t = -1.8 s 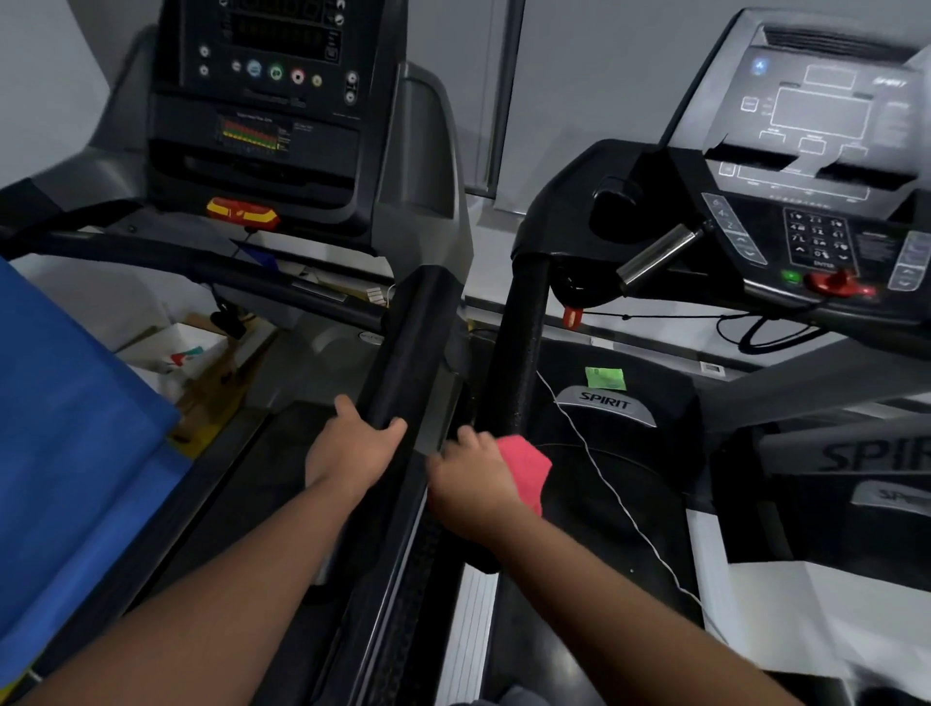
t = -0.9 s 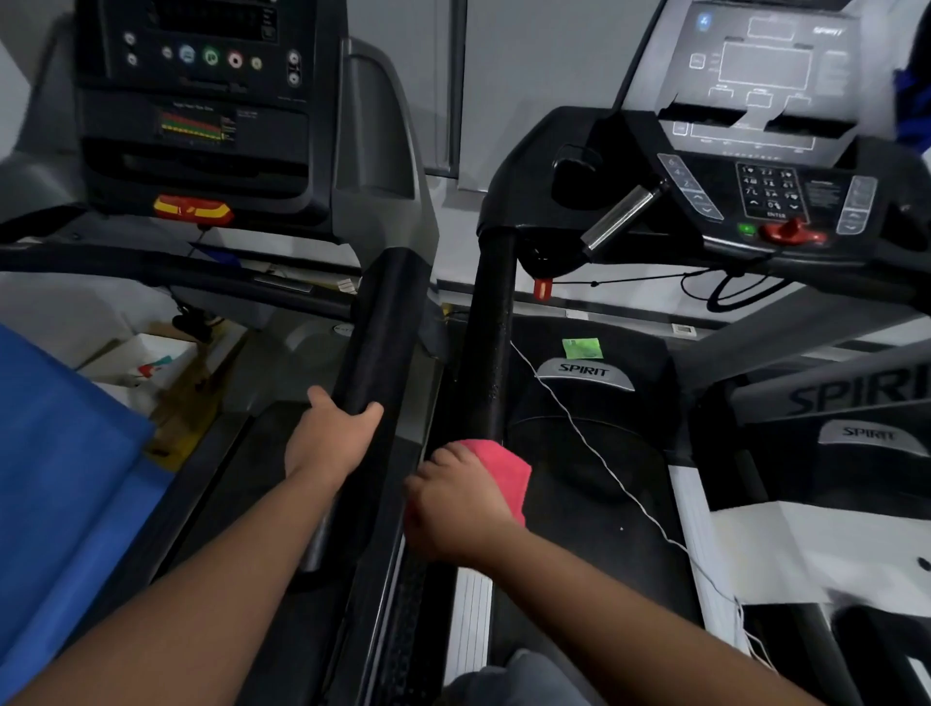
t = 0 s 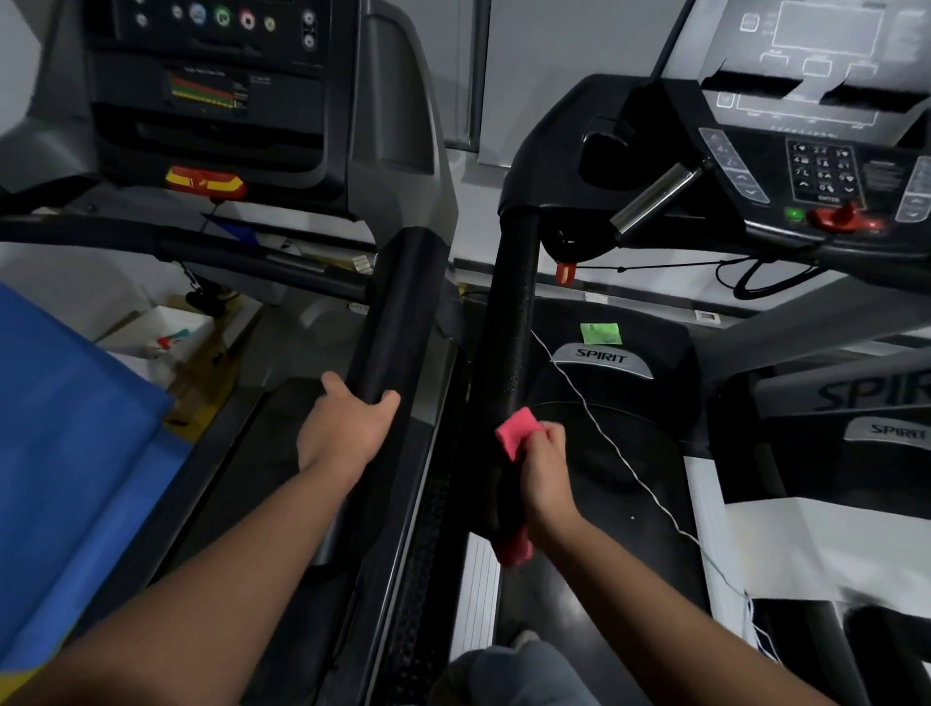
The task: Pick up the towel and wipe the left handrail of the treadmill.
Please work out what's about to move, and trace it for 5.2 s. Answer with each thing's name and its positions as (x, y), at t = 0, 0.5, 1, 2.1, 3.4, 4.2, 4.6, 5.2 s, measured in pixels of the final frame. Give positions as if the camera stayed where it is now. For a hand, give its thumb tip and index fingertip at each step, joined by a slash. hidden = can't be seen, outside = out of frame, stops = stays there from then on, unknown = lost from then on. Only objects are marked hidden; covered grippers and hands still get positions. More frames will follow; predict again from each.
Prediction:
pink towel: (516, 440) (493, 546) (479, 556) (479, 417) (505, 432) (476, 419) (531, 408) (501, 479)
right hand: (524, 440)/(521, 438) (499, 430)/(467, 445) (490, 440)/(447, 472) (498, 409)/(497, 397) (471, 408)/(472, 396) (475, 424)/(483, 404) (529, 410)/(519, 413) (426, 492)/(431, 474)

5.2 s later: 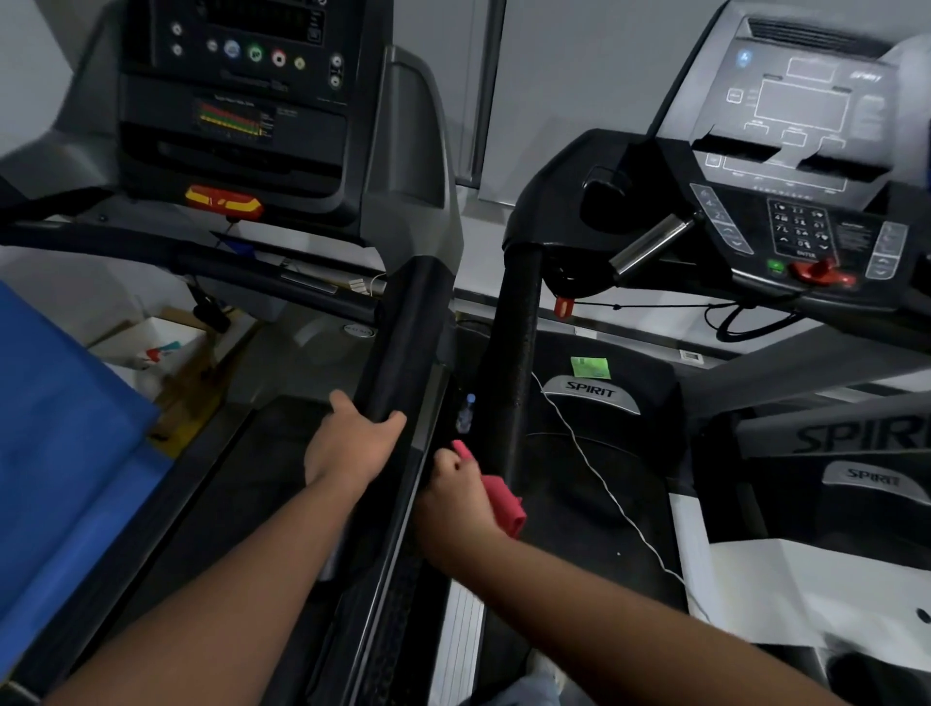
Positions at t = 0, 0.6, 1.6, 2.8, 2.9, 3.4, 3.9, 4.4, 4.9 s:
pink towel: (500, 501) (491, 479) (496, 565) (536, 457) (522, 447) (504, 447) (480, 457) (503, 498) (530, 500)
right hand: (427, 511)/(432, 494) (429, 504)/(429, 488) (472, 465)/(454, 485) (473, 427)/(473, 409) (463, 426)/(466, 409) (484, 436)/(478, 415) (456, 452)/(444, 427) (443, 494)/(459, 472) (422, 526)/(433, 507)

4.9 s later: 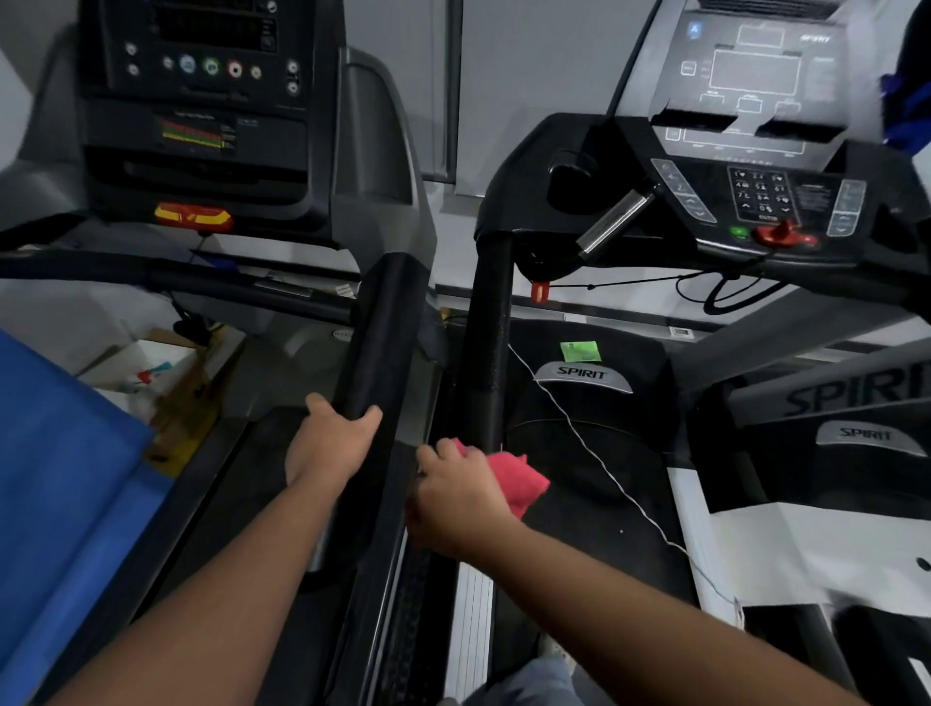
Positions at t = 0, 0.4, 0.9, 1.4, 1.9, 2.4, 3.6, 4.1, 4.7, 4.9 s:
pink towel: (512, 479) (461, 412) (464, 408) (517, 433) (474, 417) (476, 410) (495, 428) (471, 413) (505, 452) (509, 419)
right hand: (407, 513)/(418, 495) (462, 401)/(468, 390) (466, 403)/(468, 387) (441, 403)/(440, 393) (480, 416)/(478, 409) (479, 409)/(474, 399) (479, 396)/(472, 387) (467, 417)/(473, 409) (497, 417)/(493, 417) (497, 412)/(496, 412)

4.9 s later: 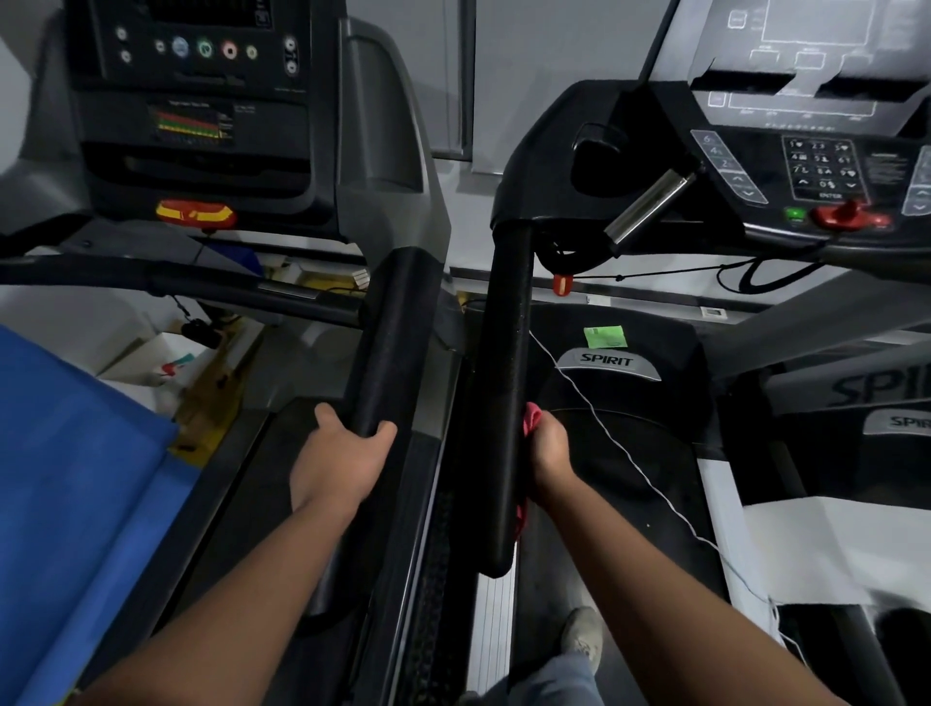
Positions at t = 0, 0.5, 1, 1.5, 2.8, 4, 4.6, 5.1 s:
pink towel: (529, 434) (522, 415) (527, 462) (539, 453) (491, 441) (508, 526) (502, 471) (501, 443)
right hand: (517, 425)/(515, 427) (519, 408)/(521, 418) (432, 455)/(438, 440) (462, 421)/(460, 411) (439, 431)/(439, 416) (413, 555)/(413, 531) (422, 495)/(423, 479) (502, 443)/(499, 432)

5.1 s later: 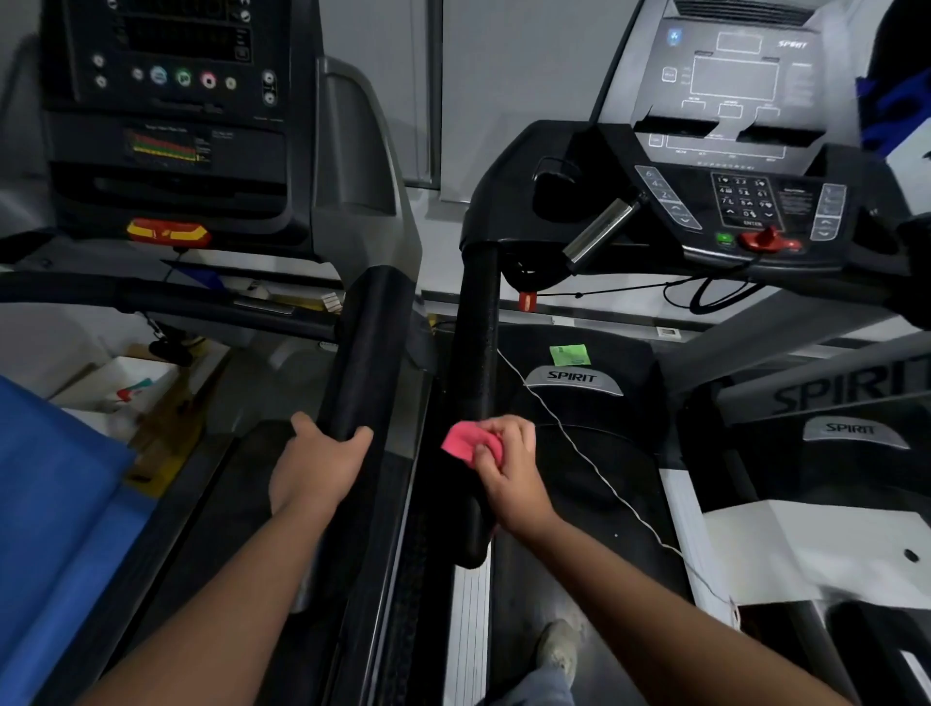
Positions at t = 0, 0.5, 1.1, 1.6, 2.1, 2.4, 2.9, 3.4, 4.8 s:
pink towel: (474, 444) (501, 507) (442, 482) (460, 421) (455, 403) (483, 445) (485, 404) (503, 448) (486, 414)
right hand: (476, 444)/(472, 434) (497, 428)/(487, 447) (437, 479)/(438, 463) (460, 418)/(465, 406) (468, 402)/(469, 388) (412, 428)/(416, 416) (493, 402)/(488, 402) (500, 414)/(492, 427) (489, 413)/(497, 411)

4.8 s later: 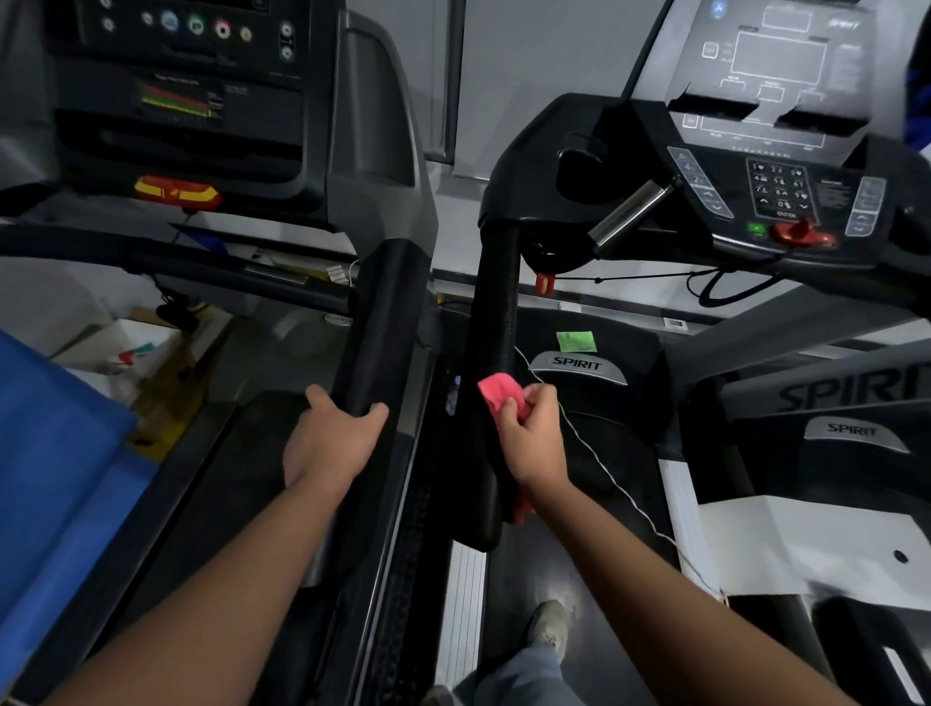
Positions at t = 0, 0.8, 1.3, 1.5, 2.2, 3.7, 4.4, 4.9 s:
pink towel: (503, 397) (514, 415) (476, 481) (516, 413) (483, 398) (481, 385) stops
left hand: (375, 403)/(325, 396) (374, 403)/(324, 396) (375, 403)/(325, 396) (376, 403)/(322, 393) (374, 405)/(327, 403) (375, 404)/(326, 397) (387, 407)/(337, 394) (396, 349)/(345, 345)
right hand: (506, 396)/(515, 395) (443, 416)/(449, 410) (492, 437)/(478, 443) (495, 419)/(487, 415) (472, 402)/(482, 390) (485, 398)/(499, 380) (485, 392)/(487, 370) (480, 394)/(475, 374)

